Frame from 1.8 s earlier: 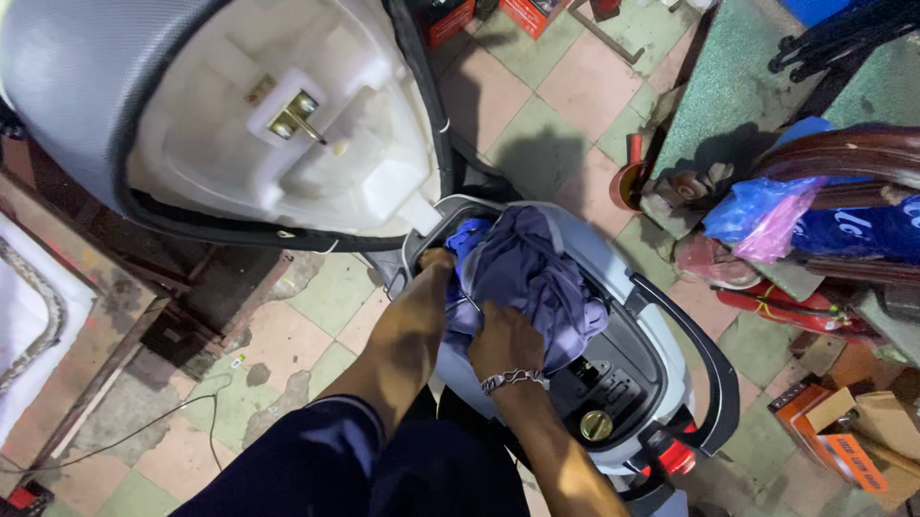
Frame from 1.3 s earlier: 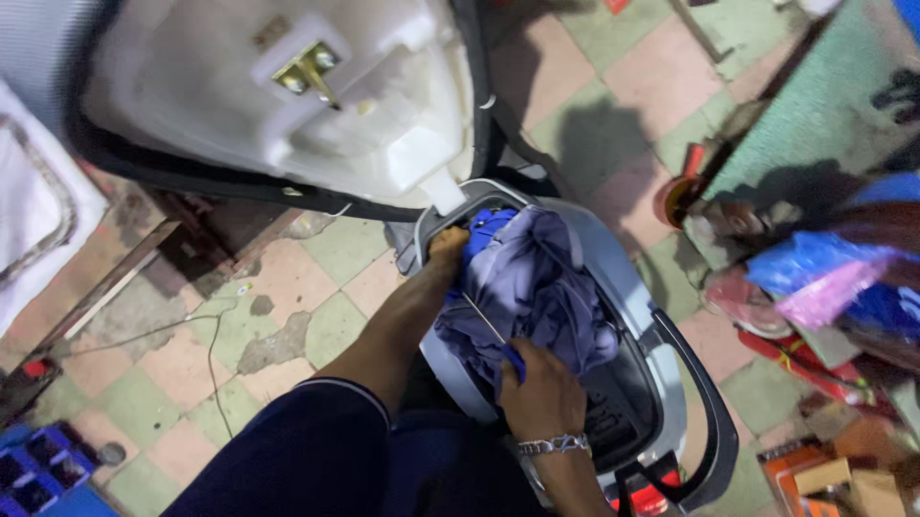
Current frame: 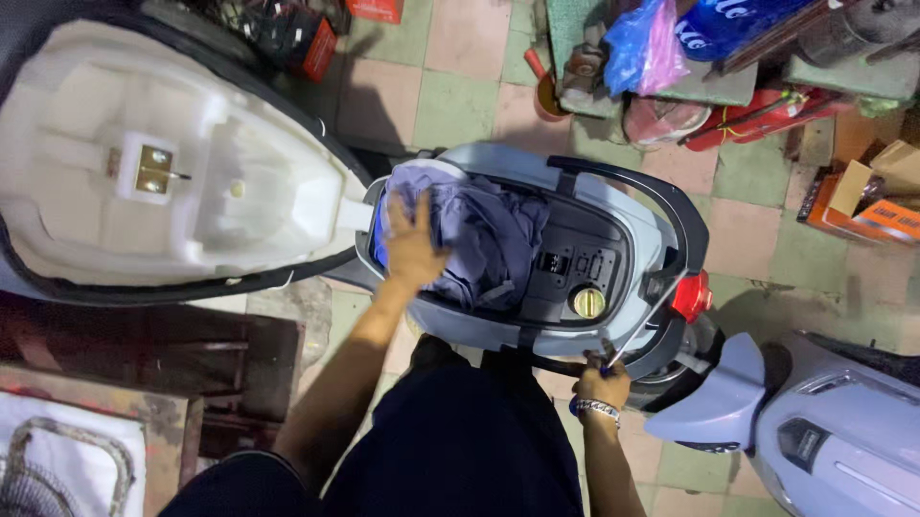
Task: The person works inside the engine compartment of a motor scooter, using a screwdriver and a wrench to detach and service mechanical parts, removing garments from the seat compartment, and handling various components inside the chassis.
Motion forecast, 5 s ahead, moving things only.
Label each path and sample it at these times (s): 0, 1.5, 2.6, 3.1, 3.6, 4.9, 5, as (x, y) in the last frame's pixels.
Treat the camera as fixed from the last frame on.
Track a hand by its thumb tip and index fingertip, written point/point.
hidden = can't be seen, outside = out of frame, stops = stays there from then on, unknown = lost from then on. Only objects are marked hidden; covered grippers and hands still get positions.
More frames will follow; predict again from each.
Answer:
black scooter seat: (165, 165) (515, 228) (605, 190) (623, 225) (529, 231) (359, 401) (359, 401)
blue-handled screwdriver: (630, 339) (667, 338) (673, 338) hidden hidden hidden hidden
left hand: (451, 266)/(429, 205) (558, 390)/(566, 338) (440, 280)/(428, 261) (357, 208)/(387, 204) (261, 360)/(285, 331) (335, 496)/(341, 495) (346, 464)/(351, 458)
right hand: (589, 352)/(592, 342) (688, 335)/(638, 332) (694, 273)/(685, 281) (695, 310)/(685, 298) unknown

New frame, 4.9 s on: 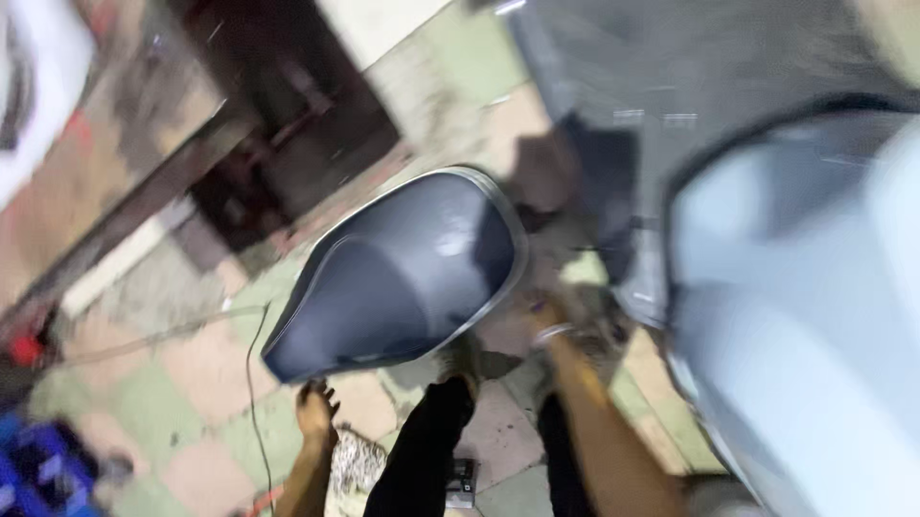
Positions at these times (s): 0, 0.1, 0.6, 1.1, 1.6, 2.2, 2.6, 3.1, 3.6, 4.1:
blue-handled screwdriver: hidden hidden outside outside outside outside outside (876, 418) (867, 418) (848, 418)
left hand: (320, 378)/(326, 376) (373, 371)/(381, 364) outside outside outside outside/(903, 437) outside/(885, 430) (870, 407)/(825, 408) (810, 398)/(787, 392) (831, 388)/(802, 388)
right hand: (510, 306)/(527, 289) (502, 341)/(507, 326) outside outside outside outside outside outside/(893, 448) outside (894, 456)/(899, 428)

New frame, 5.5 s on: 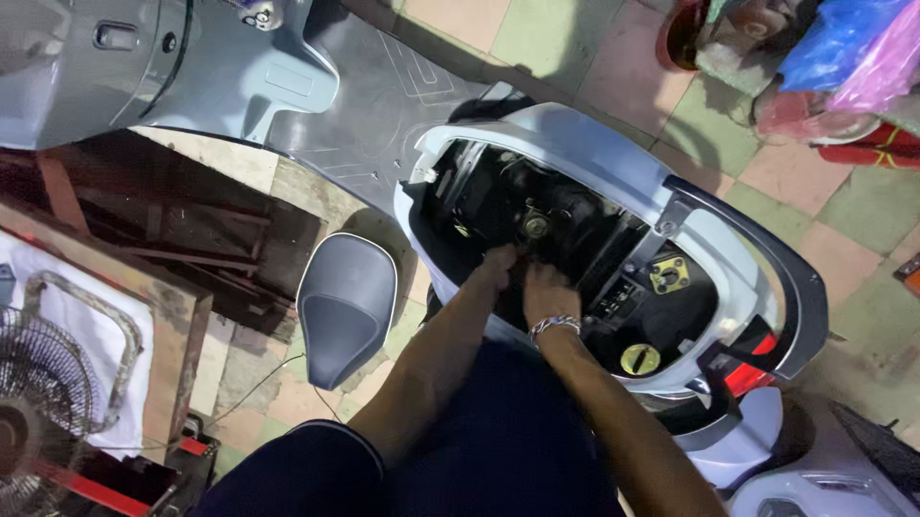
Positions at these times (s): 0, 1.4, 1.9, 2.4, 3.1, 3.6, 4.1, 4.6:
left hand: (528, 240)/(532, 246) (527, 258)/(532, 266) (528, 251)/(530, 254) (522, 251)/(524, 254) (524, 253)/(527, 262) (523, 250)/(535, 254) (518, 247)/(518, 248) (519, 241)/(521, 245)
right hand: (539, 286)/(543, 271) (525, 280)/(539, 253) (523, 279)/(541, 266) (519, 271)/(534, 280) (515, 280)/(534, 261) (505, 282)/(521, 268) (514, 269)/(526, 269) (520, 264)/(521, 277)

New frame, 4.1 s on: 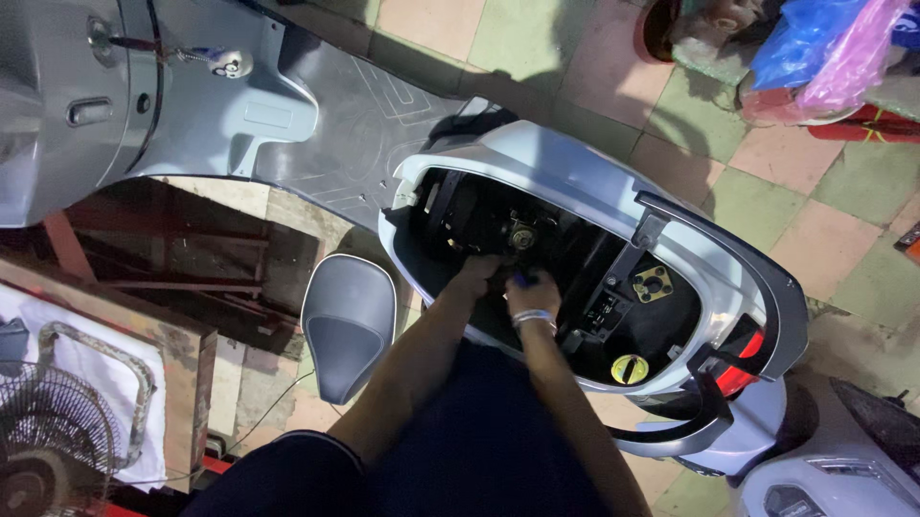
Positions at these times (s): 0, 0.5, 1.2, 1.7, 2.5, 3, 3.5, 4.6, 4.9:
blue-handled screwdriver: (519, 273) (523, 269) (518, 274) (540, 270) (552, 259) stops
left hand: (516, 257)/(516, 259) (515, 251)/(518, 255) (511, 252)/(524, 256) (533, 258)/(537, 263) (542, 248)/(542, 254) stops
right hand: (510, 277)/(522, 276) (516, 272)/(519, 285) (510, 271)/(515, 288) (541, 296)/(546, 288) (551, 276)/(553, 273) stops

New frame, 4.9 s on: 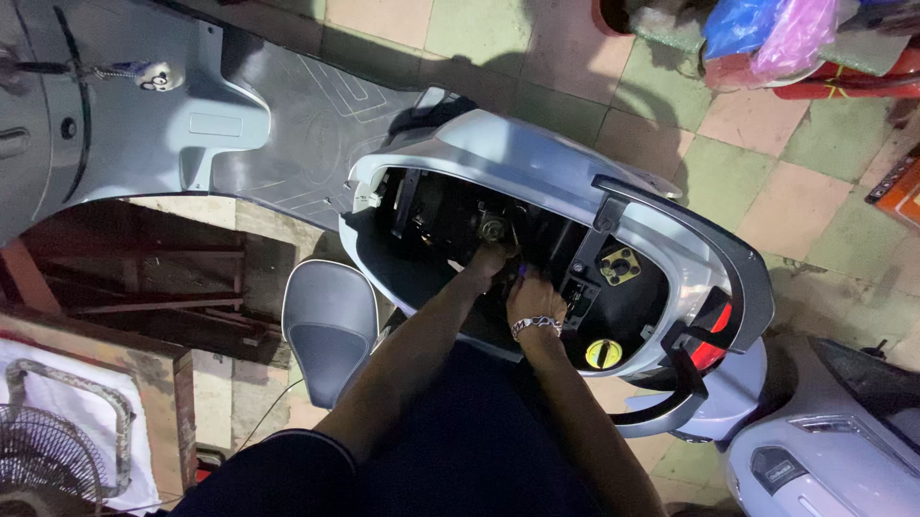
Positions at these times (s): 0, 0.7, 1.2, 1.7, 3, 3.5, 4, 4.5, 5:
left hand: (517, 247)/(518, 252) (515, 251)/(513, 247) (512, 252)/(515, 255) (516, 250)/(517, 254) (506, 242)/(504, 231) (497, 226)/(498, 219) (487, 229)/(490, 223) stops
right hand: (518, 277)/(526, 273) (516, 285)/(524, 282) (517, 282)/(522, 277) (519, 284)/(526, 277) (508, 250)/(503, 228) (507, 230)/(516, 225) (501, 228)/(504, 219) (497, 224)/(501, 209) (502, 229)/(505, 225)

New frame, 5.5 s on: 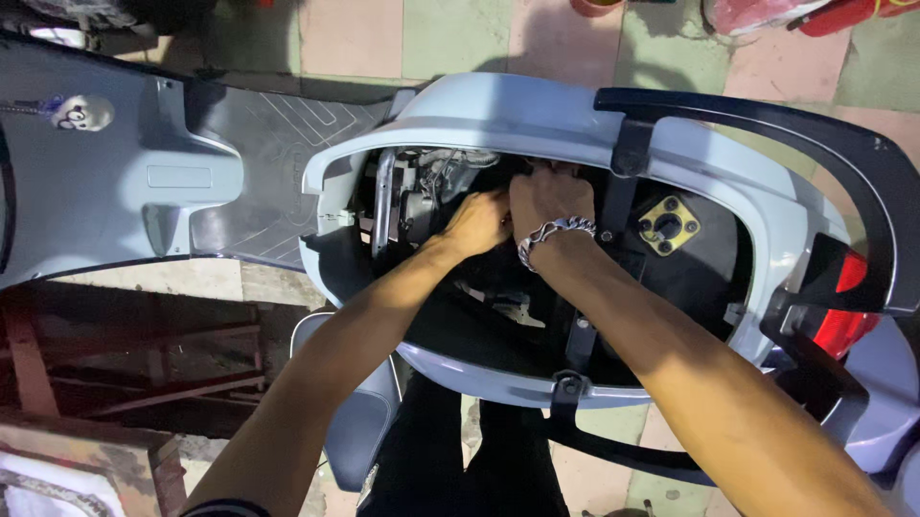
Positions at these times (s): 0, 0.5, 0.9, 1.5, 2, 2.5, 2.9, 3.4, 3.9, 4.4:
blue-handled screwdriver: hidden (450, 259) (327, 187) (360, 174) (304, 327) hidden hidden hidden hidden hidden
small dark engine part: hidden hidden hidden hidden (499, 424) outside outside outside outside hidden
left hand: (508, 219)/(509, 207) (457, 241)/(470, 227) (334, 206)/(336, 216) (373, 234)/(374, 236) (408, 512)/(415, 500) outside outside outside outside outside
right hand: (530, 210)/(535, 205) (570, 277)/(586, 214) (552, 260)/(561, 246) (551, 207)/(563, 192) (512, 441)/(493, 409) outside outside outside outside outside

